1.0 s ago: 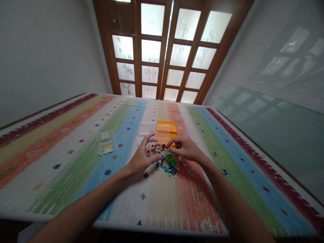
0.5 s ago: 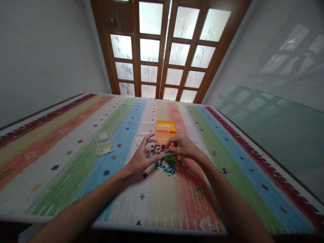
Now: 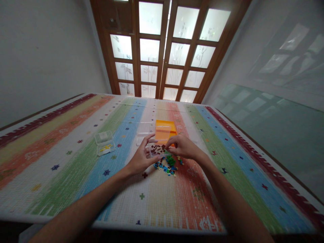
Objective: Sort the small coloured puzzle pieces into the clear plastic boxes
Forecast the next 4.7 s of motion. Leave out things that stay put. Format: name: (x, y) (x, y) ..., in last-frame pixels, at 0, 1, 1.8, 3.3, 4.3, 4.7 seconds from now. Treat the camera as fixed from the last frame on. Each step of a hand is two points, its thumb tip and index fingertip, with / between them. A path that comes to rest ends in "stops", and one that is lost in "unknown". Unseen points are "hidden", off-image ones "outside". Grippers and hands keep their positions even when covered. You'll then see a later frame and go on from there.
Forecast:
clear plastic box with brown pieces: (157, 147) (154, 144) (152, 142) (158, 148) stops
left hand: (162, 158)/(156, 136) (159, 153)/(151, 132) (156, 150)/(148, 130) (164, 160)/(158, 137) stops
right hand: (170, 149)/(165, 151) (170, 150)/(169, 151) (167, 162)/(161, 164) (167, 152)/(165, 153) (173, 157)/(165, 156) (170, 157)/(167, 156)

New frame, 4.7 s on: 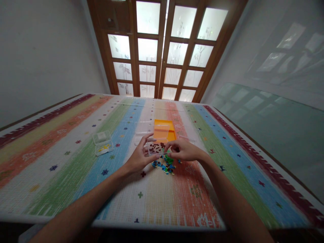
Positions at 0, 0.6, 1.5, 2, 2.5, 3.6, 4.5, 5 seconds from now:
clear plastic box with brown pieces: (155, 146) (155, 146) (157, 148) (153, 143) (149, 139) stops
left hand: (160, 157)/(155, 135) (160, 156)/(155, 134) (162, 161)/(158, 137) (157, 153)/(151, 132) (153, 147)/(145, 129) stops
right hand: (168, 156)/(165, 155) (167, 154)/(164, 155) (166, 155)/(165, 154) (170, 138)/(173, 145) (164, 157)/(160, 156) (167, 159)/(160, 156) (163, 158)/(160, 158) (162, 160)/(160, 160)

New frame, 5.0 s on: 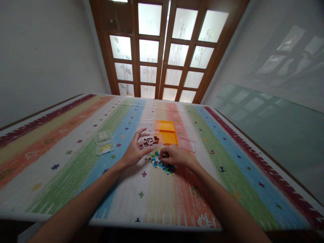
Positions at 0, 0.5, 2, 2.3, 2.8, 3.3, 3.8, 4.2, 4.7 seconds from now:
clear plastic box with brown pieces: (150, 140) (150, 140) (147, 137) (145, 135) (146, 136) (151, 141) (154, 145) stops
left hand: (154, 148)/(148, 129) (154, 149)/(148, 130) (151, 146)/(143, 127) (149, 144)/(141, 126) (150, 144)/(142, 126) (156, 151)/(150, 131) (159, 155)/(154, 133) stops
right hand: (163, 160)/(161, 161) (162, 160)/(160, 160) (164, 157)/(160, 158) (158, 155)/(155, 153) (158, 156)/(155, 154) (162, 144)/(159, 144) (160, 146)/(157, 144) (161, 145)/(157, 143) (162, 142)/(160, 143)

